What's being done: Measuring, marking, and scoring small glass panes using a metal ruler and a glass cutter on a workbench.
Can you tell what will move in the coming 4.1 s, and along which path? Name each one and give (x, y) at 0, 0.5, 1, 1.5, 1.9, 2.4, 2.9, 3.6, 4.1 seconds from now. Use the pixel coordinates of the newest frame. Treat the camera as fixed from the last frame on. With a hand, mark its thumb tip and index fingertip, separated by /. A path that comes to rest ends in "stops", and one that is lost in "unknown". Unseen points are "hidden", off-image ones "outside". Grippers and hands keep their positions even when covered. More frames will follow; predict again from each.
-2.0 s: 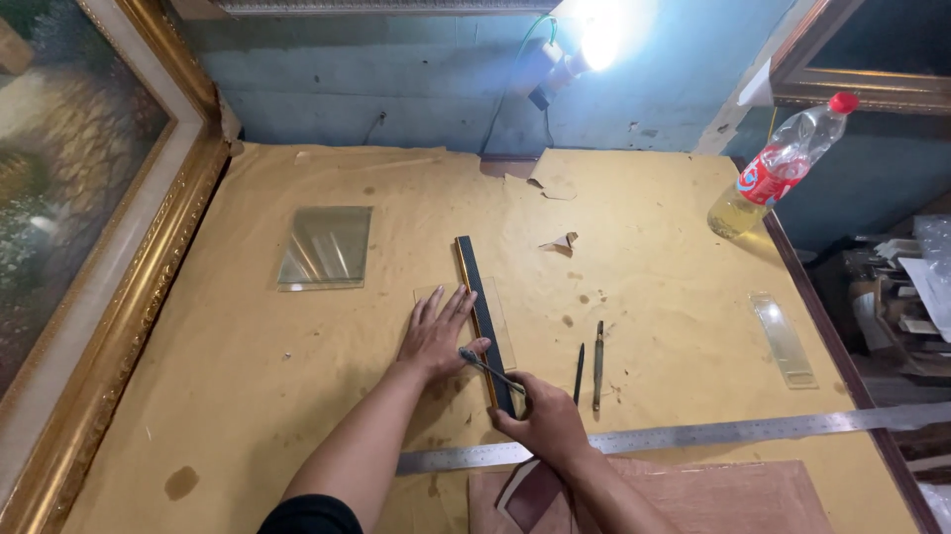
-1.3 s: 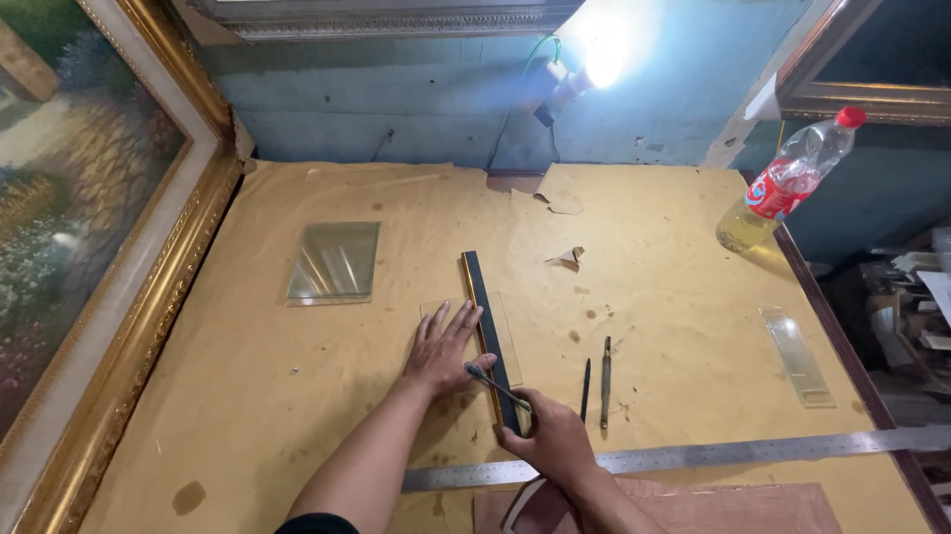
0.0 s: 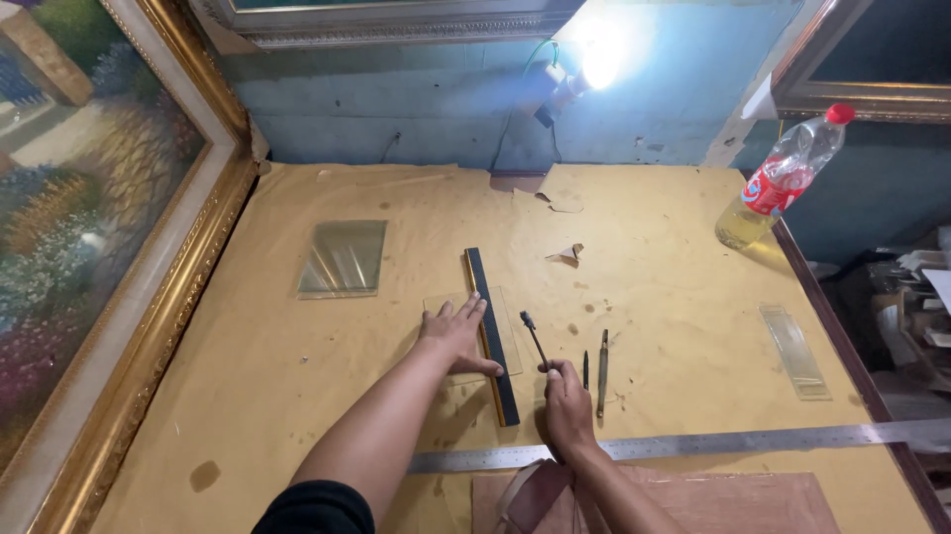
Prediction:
small dark brush: (541, 353) (542, 353) (538, 355) (540, 352) (542, 351) (542, 352) (542, 353) (537, 376) (510, 313)
right hand: (556, 370)/(540, 369) (552, 369)/(538, 371) (549, 370)/(532, 370) (551, 368)/(535, 369) (551, 368)/(535, 371) (550, 369)/(535, 371) (551, 370)/(536, 372) (541, 387)/(530, 370) (517, 326)/(504, 315)

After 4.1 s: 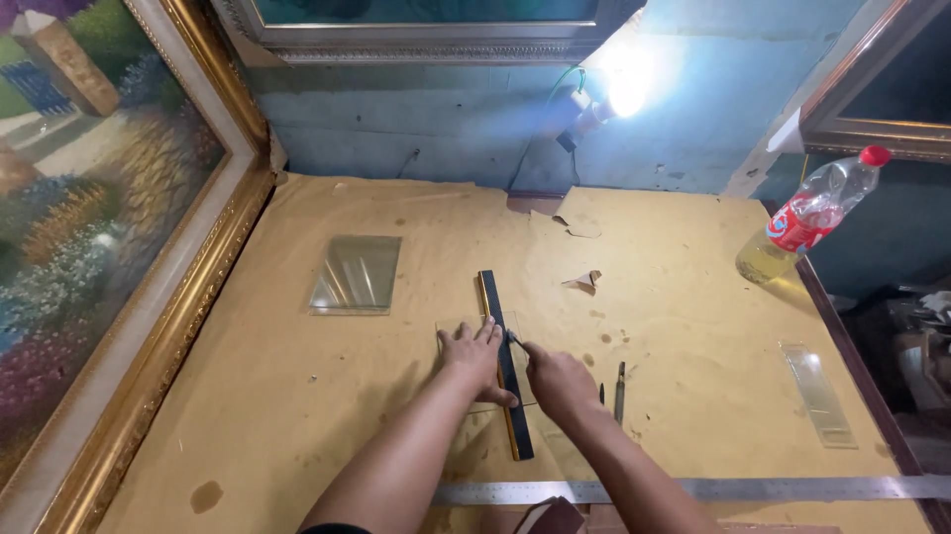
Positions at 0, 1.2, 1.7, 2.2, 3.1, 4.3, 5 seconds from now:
small dark brush: (529, 353) (673, 411) stops
metal glass cutter: (620, 398) (620, 398) (629, 398) (572, 405) (523, 372) (507, 308) (505, 311)
right hand: (531, 360)/(518, 347) (669, 420)/(690, 422) (618, 408)/(625, 416) (575, 399)/(564, 406) (534, 378)/(531, 377) (504, 303)/(518, 300) (504, 304)/(518, 299)

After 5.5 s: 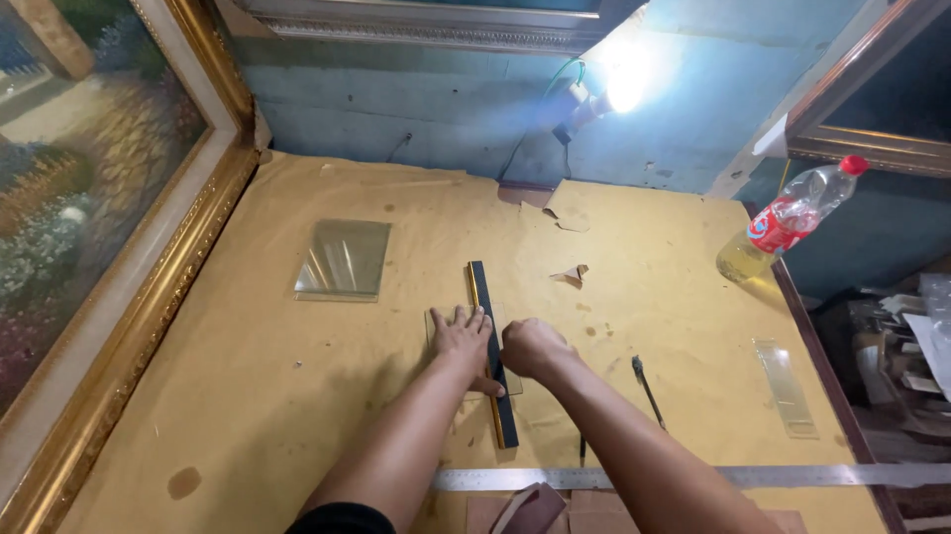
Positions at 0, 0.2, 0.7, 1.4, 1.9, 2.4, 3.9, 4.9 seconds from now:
black straightedge with gold edge: (492, 353) (493, 358) (497, 369) (524, 346) (526, 368) stops
metal glass cutter: (504, 350) (517, 406) (537, 423) (572, 431) stops
clear square glass pane: (474, 353) (474, 353) (474, 353) (460, 368) (471, 390) (475, 386) (468, 409) (460, 383)
left hand: (502, 395)/(487, 322) (491, 395)/(489, 323) (506, 399)/(472, 325) (448, 404)/(405, 383) (435, 413)/(427, 396) (426, 407)/(418, 390) (440, 424)/(441, 403) (423, 409)/(418, 391)
right hand: (506, 354)/(512, 354) (515, 409)/(512, 408) (502, 423)/(532, 411) (512, 412)/(523, 384) (507, 428)/(508, 426) (536, 422)/(533, 414) (552, 364)/(536, 364) (538, 380)/(556, 373)

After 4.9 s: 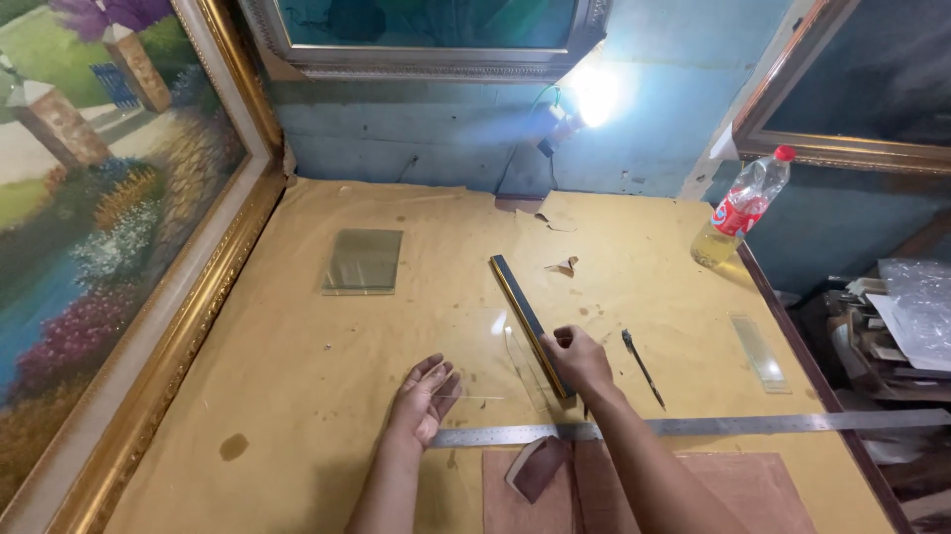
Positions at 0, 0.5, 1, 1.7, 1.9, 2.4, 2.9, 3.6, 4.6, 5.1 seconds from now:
black straightedge with gold edge: (530, 328) (529, 326) (527, 315) (529, 321) (531, 325) (481, 331) (490, 334) (490, 335) (492, 344) (493, 343)
left hand: (444, 370)/(439, 357) (438, 375)/(430, 355) (450, 341)/(451, 345) (469, 384)/(466, 359) (466, 383)/(465, 358) (490, 351)/(475, 327) (495, 358)/(483, 320) (496, 359)/(482, 320) (506, 387)/(485, 328) (506, 385)/(485, 327)
right hand: (541, 334)/(556, 334) (545, 375)/(565, 350) (523, 343)/(524, 354) (543, 379)/(559, 361) (543, 382)/(565, 368) (487, 402)/(508, 396) (495, 404)/(509, 389) (495, 405)/(508, 390) (597, 372)/(603, 367) (556, 357)/(568, 353)

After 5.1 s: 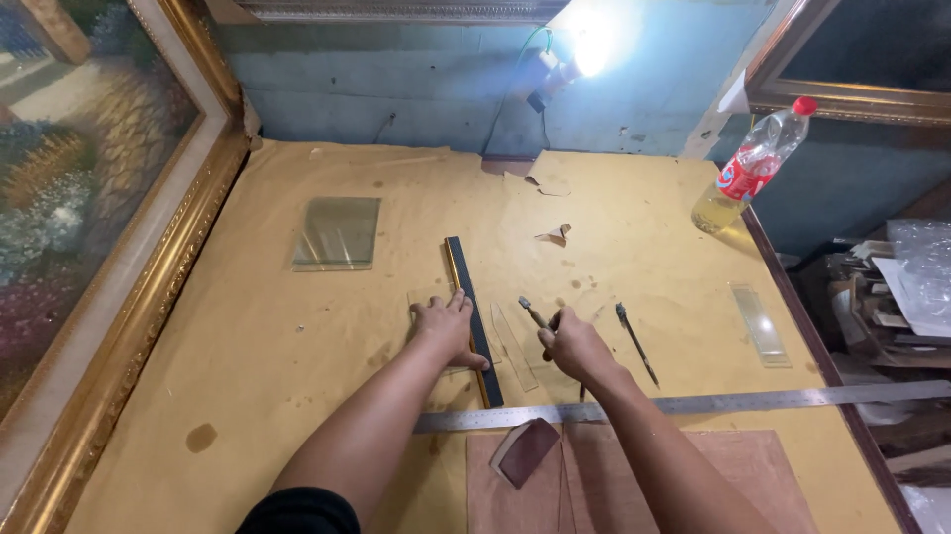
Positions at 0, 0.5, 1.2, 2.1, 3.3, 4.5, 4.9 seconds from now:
metal glass cutter: (545, 328) (499, 348) (471, 288) (481, 332) (473, 321) (463, 273) (464, 270)
right hand: (540, 336)/(553, 331) (504, 356)/(507, 350) (488, 291)/(486, 288) (487, 333)/(497, 333) (490, 331)/(496, 332) (474, 277)/(478, 276) (473, 274)/(480, 274)

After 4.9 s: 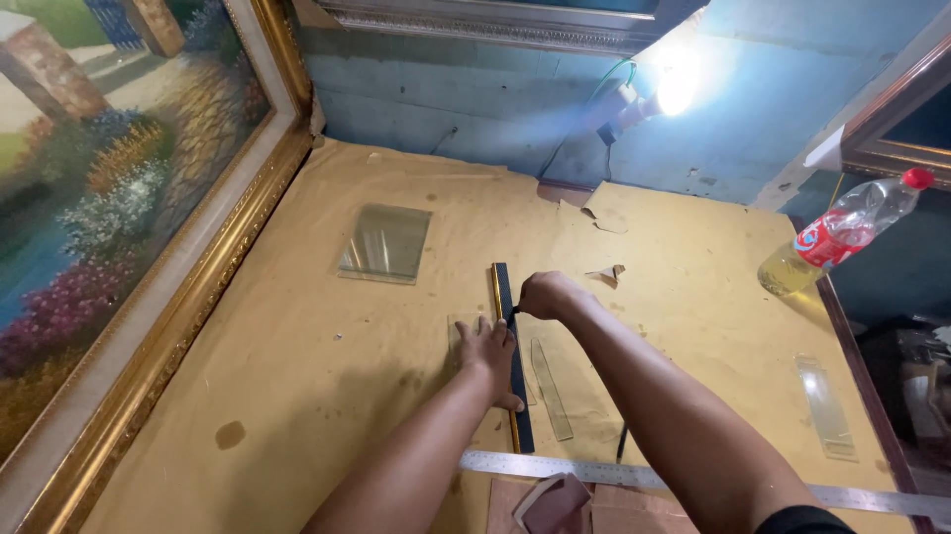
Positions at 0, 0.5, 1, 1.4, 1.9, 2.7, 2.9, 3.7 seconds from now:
black straightedge with gold edge: (513, 356) (513, 357) (518, 363) (519, 371) (516, 390) (581, 355) stops
metal glass cutter: (517, 309) (516, 314) (525, 335) (538, 402) (563, 452) (629, 455) stops
clear square glass pane: (487, 359) (487, 359) (487, 359) (487, 359) (487, 359) (489, 355) (490, 358) (506, 366)
left hand: (524, 409)/(508, 335) (525, 411)/(508, 336) (529, 415)/(511, 338) (528, 416)/(512, 342) (526, 422)/(509, 346) (489, 404)/(449, 385) (485, 395)/(440, 395) (460, 391)/(459, 378)
right hand: (520, 306)/(526, 305) (522, 308)/(525, 307) (525, 328)/(530, 325) (532, 391)/(535, 390) (525, 438)/(555, 433) (544, 414)/(543, 397) (537, 409)/(535, 403) (556, 404)/(557, 402)

